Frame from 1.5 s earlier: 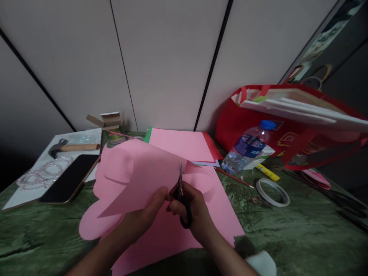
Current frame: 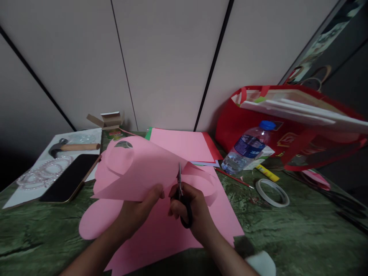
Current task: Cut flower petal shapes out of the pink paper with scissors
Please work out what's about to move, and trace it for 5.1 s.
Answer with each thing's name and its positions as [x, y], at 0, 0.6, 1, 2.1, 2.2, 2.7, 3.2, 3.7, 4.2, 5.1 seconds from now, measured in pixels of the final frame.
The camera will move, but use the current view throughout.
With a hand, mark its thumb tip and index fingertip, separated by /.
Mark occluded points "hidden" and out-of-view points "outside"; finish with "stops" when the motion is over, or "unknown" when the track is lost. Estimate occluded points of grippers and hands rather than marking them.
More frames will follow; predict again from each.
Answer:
black-handled scissors: [181, 195] [180, 195] [178, 199] [179, 197] [180, 198] [180, 198] [180, 198] [180, 197] [175, 202] [178, 200]
pink paper sheet with curved cutouts: [148, 169] [149, 167] [147, 167] [150, 167] [151, 166] [150, 164] [150, 163] [151, 161] [147, 164] [151, 166]
left hand: [158, 185]/[158, 197] [156, 183]/[158, 192] [161, 181]/[159, 181] [164, 184]/[161, 185] [163, 184]/[162, 187] [161, 182]/[159, 186] [161, 180]/[159, 185] [158, 179]/[157, 184] [159, 179]/[155, 184] [163, 182]/[159, 188]
right hand: [171, 205]/[171, 198] [170, 205]/[171, 199] [163, 207]/[167, 199] [166, 205]/[168, 197] [166, 206]/[168, 197] [167, 206]/[170, 199] [168, 207]/[170, 200] [169, 206]/[171, 201] [161, 212]/[164, 206] [162, 210]/[166, 200]

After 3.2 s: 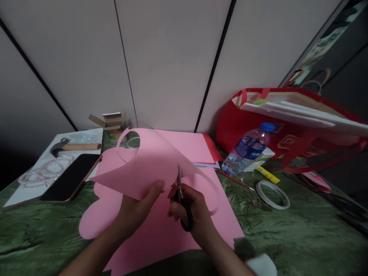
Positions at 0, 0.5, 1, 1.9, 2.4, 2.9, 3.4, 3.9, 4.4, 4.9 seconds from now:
black-handled scissors: [181, 198] [180, 197] [175, 202] [178, 200] [179, 199] [179, 199] [178, 200] [178, 202] stops
pink paper sheet with curved cutouts: [151, 163] [152, 161] [148, 164] [152, 166] [153, 164] [153, 163] [155, 161] [159, 162] [149, 165] [155, 165]
left hand: [161, 180]/[159, 185] [159, 179]/[157, 184] [160, 179]/[156, 184] [163, 182]/[159, 188] [164, 183]/[160, 189] [164, 181]/[159, 190] [161, 178]/[160, 182] [161, 180]/[158, 183] [159, 181]/[156, 193] [160, 183]/[157, 190]
right hand: [168, 207]/[171, 200] [169, 207]/[171, 202] [162, 212]/[165, 207] [163, 210]/[166, 200] [164, 208]/[168, 200] [166, 208]/[169, 201] [165, 208]/[170, 205] [161, 215]/[168, 208] [161, 217]/[166, 211] [161, 213]/[165, 203]

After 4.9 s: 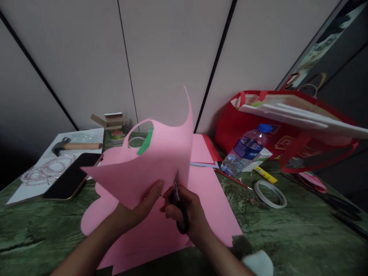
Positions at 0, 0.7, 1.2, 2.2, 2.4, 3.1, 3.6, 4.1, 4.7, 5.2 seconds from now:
pink paper sheet with curved cutouts: [156, 163] [161, 164] [162, 164] [161, 164] [161, 164] [161, 162] [162, 167] stops
left hand: [162, 181]/[159, 187] [162, 181]/[158, 181] [163, 181]/[160, 186] [161, 180]/[155, 190] [160, 180]/[155, 189] [159, 176]/[155, 177] [165, 183]/[162, 186] unknown

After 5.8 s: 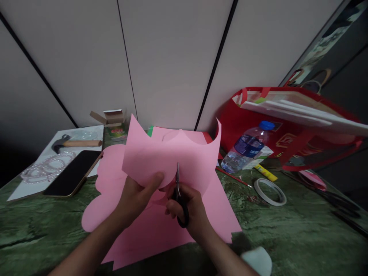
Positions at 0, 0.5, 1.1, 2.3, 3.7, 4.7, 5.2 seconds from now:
left hand: [161, 174]/[159, 182] [168, 181]/[163, 189] [168, 182]/[165, 185] [167, 183]/[161, 190] [165, 182]/[157, 186] [166, 181]/[158, 188] [166, 181]/[162, 179]

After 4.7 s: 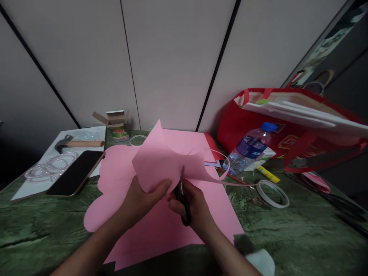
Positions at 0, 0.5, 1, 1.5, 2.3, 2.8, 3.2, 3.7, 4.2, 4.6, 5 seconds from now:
left hand: [168, 182]/[161, 189] [168, 181]/[164, 179] [168, 181]/[162, 181] [167, 180]/[164, 180] [165, 180]/[159, 184] [164, 179]/[158, 184] [163, 176]/[156, 182] [160, 173]/[152, 179] [167, 179]/[157, 192] [172, 183]/[169, 182] [172, 184]/[169, 181]

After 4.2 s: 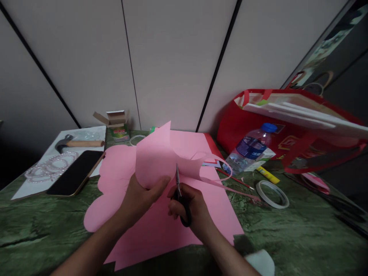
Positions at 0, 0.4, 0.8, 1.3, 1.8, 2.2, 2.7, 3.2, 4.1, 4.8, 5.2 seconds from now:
pink paper sheet with curved cutouts: [160, 159] [164, 162] [164, 162] [163, 161] [163, 160] [163, 160] [162, 159] [162, 159] [168, 165] stops
left hand: [168, 179]/[158, 192] [172, 184]/[169, 182] [172, 184]/[169, 181] [171, 183]/[168, 184] [170, 183]/[168, 185] [168, 182]/[165, 180] [167, 181]/[162, 181] [163, 174]/[157, 185] [170, 182]/[165, 179] stops
right hand: [167, 204]/[170, 198] [167, 201]/[175, 196] [167, 202]/[176, 197] [167, 201]/[175, 195] [170, 201]/[174, 194] [171, 201]/[174, 194] [172, 201]/[174, 197] [170, 202]/[173, 199] [169, 198]/[176, 194] [170, 198]/[175, 192] [172, 198]/[175, 193]

